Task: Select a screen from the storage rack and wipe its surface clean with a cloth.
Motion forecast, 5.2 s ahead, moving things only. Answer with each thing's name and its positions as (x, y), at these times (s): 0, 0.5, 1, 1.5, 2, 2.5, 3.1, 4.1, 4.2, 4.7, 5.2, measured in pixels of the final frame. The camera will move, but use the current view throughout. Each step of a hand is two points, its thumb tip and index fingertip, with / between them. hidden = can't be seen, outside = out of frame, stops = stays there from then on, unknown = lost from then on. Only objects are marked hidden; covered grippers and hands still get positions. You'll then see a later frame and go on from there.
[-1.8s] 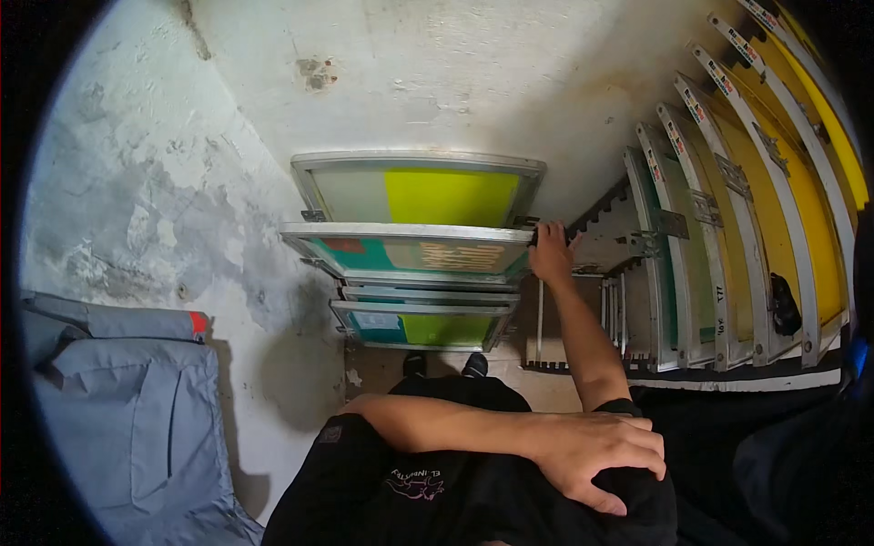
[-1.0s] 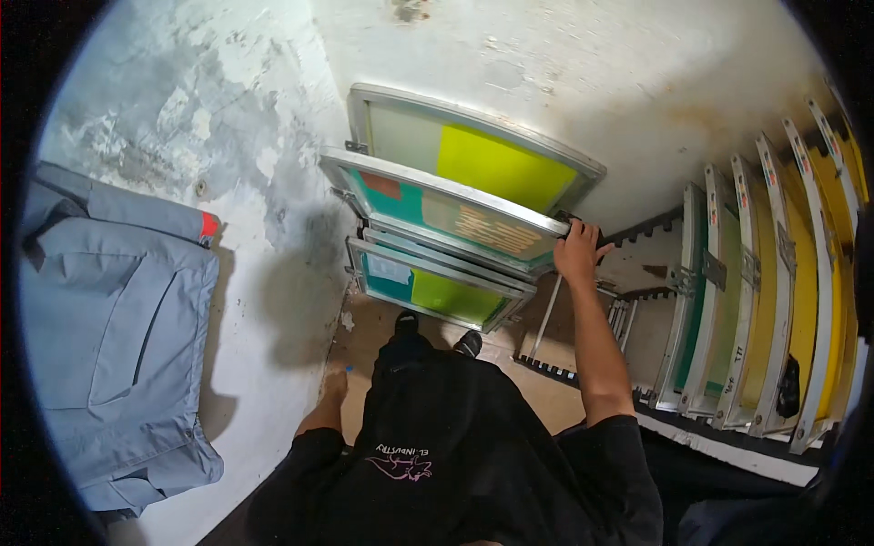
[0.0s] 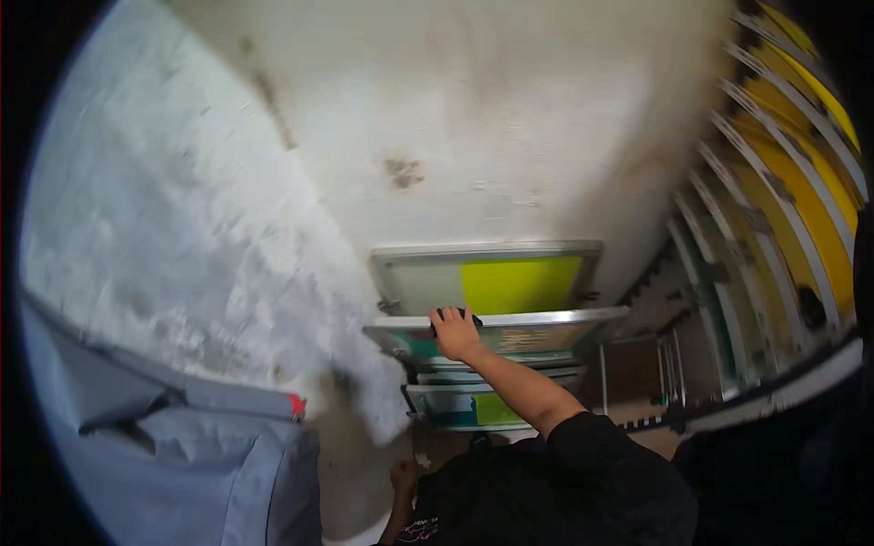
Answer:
aluminium printing screen with teal border and 2026 stencil: (494, 336) (501, 344) (490, 344) (484, 344) (496, 347) (492, 352) (516, 358) (526, 342) (520, 337) (505, 349) (497, 351)
plain black cloth: (459, 317) (607, 324) (610, 323) (541, 327) (491, 333) (561, 340) (614, 339) (604, 431) (608, 385) (700, 238) (583, 299)
left hand: (408, 459)/(407, 460) (419, 308)/(409, 303) (422, 310)/(417, 315) (425, 309)/(420, 314) (423, 315)/(419, 321) (424, 323)/(418, 327) (505, 359)/(514, 340) (469, 373)/(468, 337) (442, 393)/(434, 356) (413, 420)/(400, 408) (415, 417)/(404, 407)
right hand: (441, 334)/(437, 310) (585, 338)/(592, 317) (582, 340)/(595, 320) (500, 352)/(513, 326) (468, 362)/(467, 329) (541, 360)/(542, 332) (606, 349)/(610, 328) (602, 429)/(603, 423) (606, 385)/(607, 373) (684, 251)/(695, 206) (614, 345)/(581, 306)

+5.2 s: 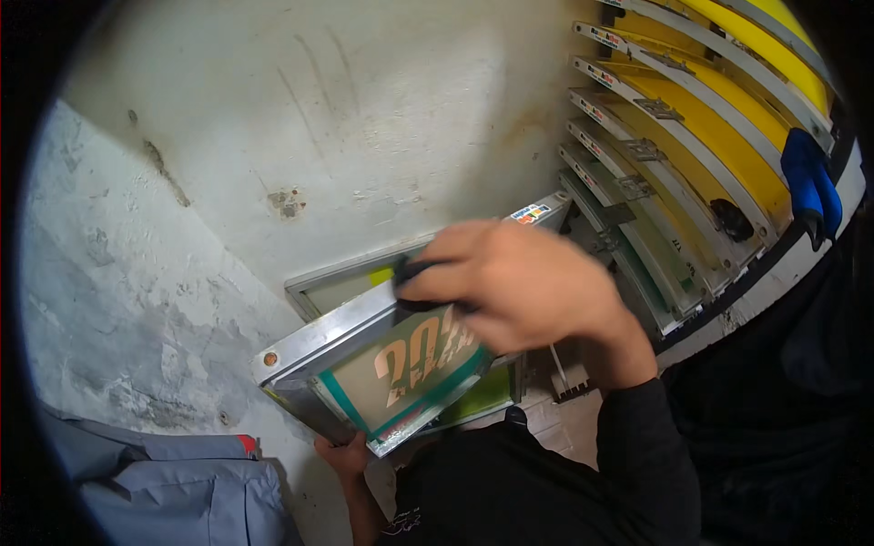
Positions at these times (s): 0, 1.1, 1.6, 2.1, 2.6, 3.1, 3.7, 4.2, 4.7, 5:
aluminium printing screen with teal border and 2026 stencil: (417, 348) (397, 353) (374, 340) (401, 301) (437, 305) (423, 307) (422, 304) (426, 298) (427, 303) (422, 295)
plain black cloth: (421, 280) (541, 210) (509, 361) (535, 374) (566, 371) (556, 364) (553, 358) (558, 366) (570, 365) (632, 314)
left hand: (359, 430)/(346, 423) (339, 448)/(313, 436) (319, 434)/(302, 418) (309, 357)/(294, 337) (340, 321)/(334, 312) (334, 320)/(330, 314) (333, 317)/(325, 311) (333, 311)/(319, 299) stops
right hand: (469, 316)/(420, 287) (538, 211)/(528, 181) (521, 338)/(509, 341) (542, 346)/(534, 351) (568, 346)/(568, 352) (557, 337)/(555, 346) (555, 332)/(552, 343) (563, 338)/(559, 350) (577, 345)/(575, 350) (620, 329)/(652, 304)

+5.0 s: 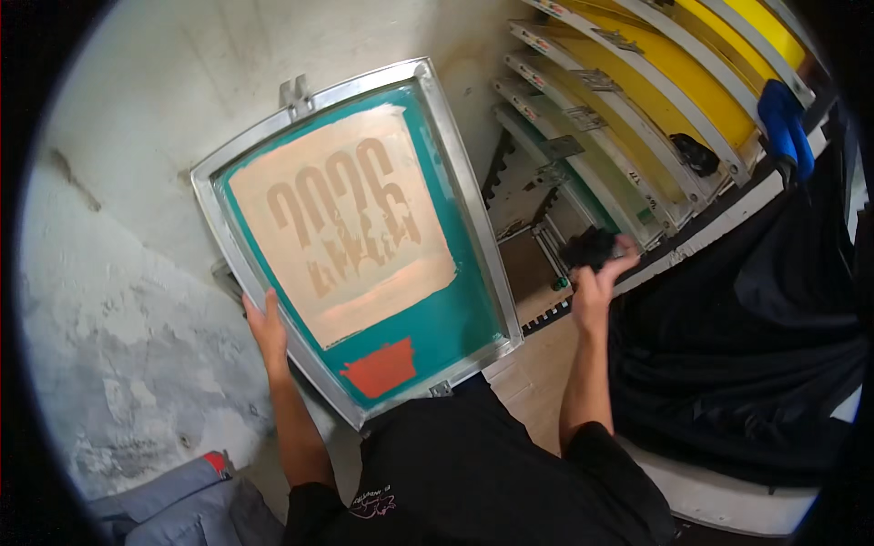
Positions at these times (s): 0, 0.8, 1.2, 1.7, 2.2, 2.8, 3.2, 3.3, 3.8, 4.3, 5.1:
plain black cloth: (591, 250) (647, 103) stops
black rag with pale ink stains: (695, 154) (689, 151) (694, 154) (644, 206) (353, 160) (329, 126) (323, 123) (321, 125) (297, 145) (298, 146) (269, 159)
left hand: (269, 291)/(256, 281) (272, 292)/(257, 283) (281, 288)/(265, 280) (280, 288)/(264, 280) (280, 289)/(264, 279) (264, 261)/(267, 258) (216, 196)/(242, 187) (208, 186)/(236, 174) (221, 196)/(237, 180) stops
right hand: (579, 265)/(610, 238) (657, 156)/(670, 143) (677, 153)/(694, 147) (642, 200)/(656, 204) (357, 163)/(364, 142) (333, 132)/(342, 110) (333, 134)/(335, 118) (332, 135)/(332, 119) (310, 158)/(301, 130) (302, 167)/(301, 132) (280, 188)/(269, 154)

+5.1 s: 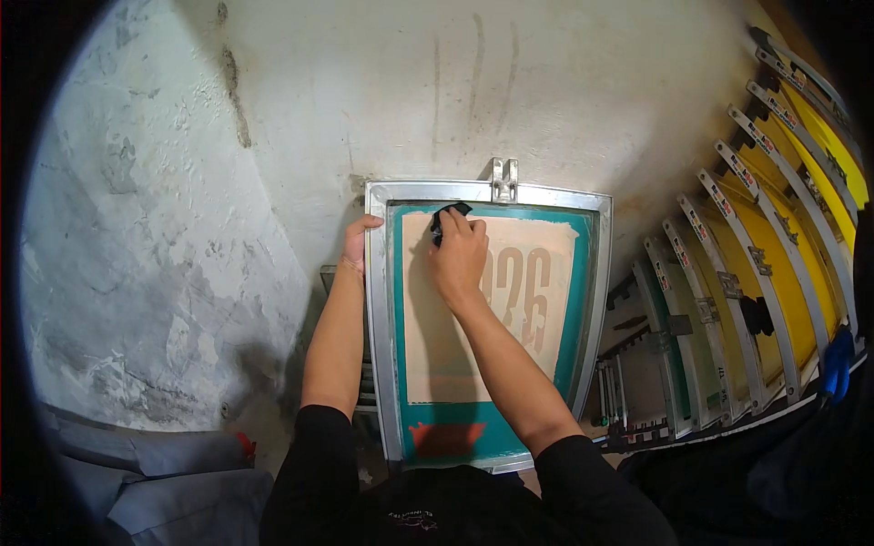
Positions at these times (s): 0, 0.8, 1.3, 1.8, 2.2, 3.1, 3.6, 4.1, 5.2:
aluminium printing screen with teal border and 2026 stencil: (483, 325) (486, 321) (485, 321) (486, 317) (485, 323) (495, 348) stops
black rag with pale ink stains: (448, 220) (478, 222) (437, 229) (463, 226) (494, 260) (497, 319) (507, 331) (547, 368) (531, 350)
left hand: (375, 219)/(399, 209) (379, 218)/(402, 211) (381, 218)/(405, 214) (382, 214)/(402, 210) (384, 216)/(402, 214) (386, 230)/(410, 229) (386, 234)/(413, 228) (384, 232)/(408, 229) (377, 234)/(400, 230)
right hand: (438, 246)/(444, 211) (476, 233)/(473, 210) (433, 241)/(433, 219) (456, 236)/(461, 216) (490, 242)/(498, 227) (515, 326)/(534, 296) (532, 323)/(536, 333) (609, 288)/(582, 294) (575, 302)/(548, 297)

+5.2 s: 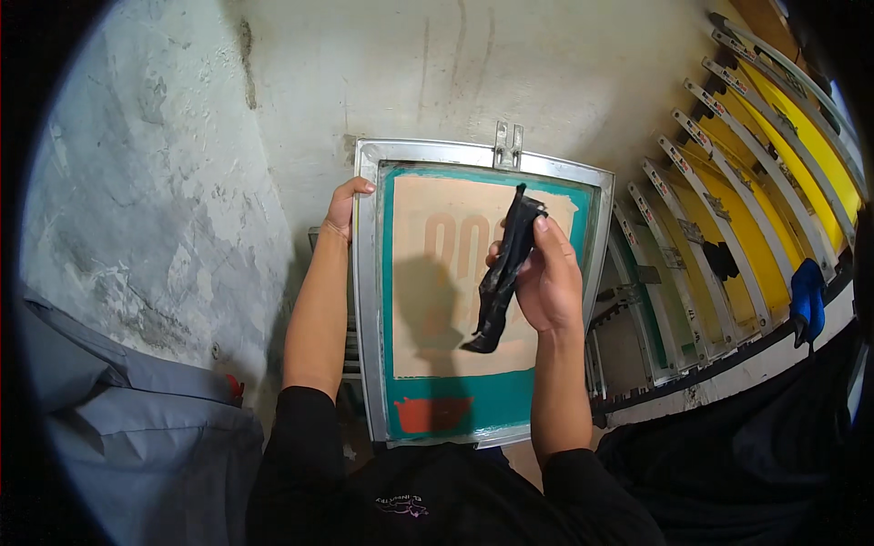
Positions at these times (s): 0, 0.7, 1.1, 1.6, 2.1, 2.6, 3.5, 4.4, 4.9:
aluminium printing screen with teal border and 2026 stencil: (475, 292) (475, 294) (479, 296) (483, 299) (487, 296) (492, 300) stops
black rag with pale ink stains: (505, 266) (542, 339) (554, 330) (494, 222) (479, 191) (473, 189) (461, 186) (455, 190) (445, 189)
left hand: (367, 185)/(388, 183) (363, 178)/(384, 181) (368, 180)/(387, 184) (377, 180)/(399, 184) (376, 182)/(396, 187) (380, 184)/(409, 184) stops
right hand: (542, 221)/(518, 219) (584, 303)/(564, 310) (593, 288)/(572, 284) (495, 206)/(491, 197) (470, 220)/(476, 179) (462, 223)/(469, 182) (446, 212)/(451, 178) (438, 212)/(448, 177) (426, 215)/(435, 180)

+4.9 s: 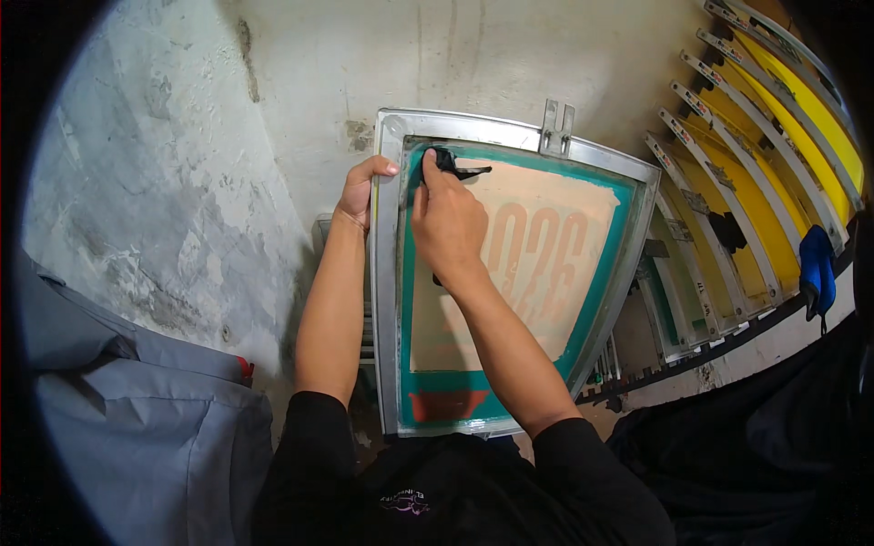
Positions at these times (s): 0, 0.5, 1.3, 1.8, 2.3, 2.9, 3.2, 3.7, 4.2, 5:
aluminium printing screen with teal border and 2026 stencil: (503, 277) (503, 276) (502, 275) (498, 276) (496, 277) (478, 280) (487, 279) (497, 282) (519, 276) (517, 277)
black rag with pale ink stains: (444, 165) (452, 166) (441, 167) (460, 168) (504, 173) (582, 164) (599, 172) (627, 188) (580, 186) (512, 181)
left hand: (386, 167)/(416, 163) (390, 162)/(414, 162) (393, 159)/(411, 160) (378, 164)/(407, 162) (371, 170)/(391, 172) (327, 163)/(373, 155) (327, 115)/(418, 99) (415, 73)/(507, 85) (429, 76)/(510, 92) (439, 83)/(507, 101)
right hand: (426, 191)/(434, 156) (436, 188)/(444, 154) (427, 186)/(434, 153) (451, 187)/(456, 155) (491, 187)/(500, 157) (584, 126)/(578, 114) (600, 134)/(590, 124) (633, 152)/(623, 140) (575, 213)/(589, 169) (493, 211)/(510, 163)

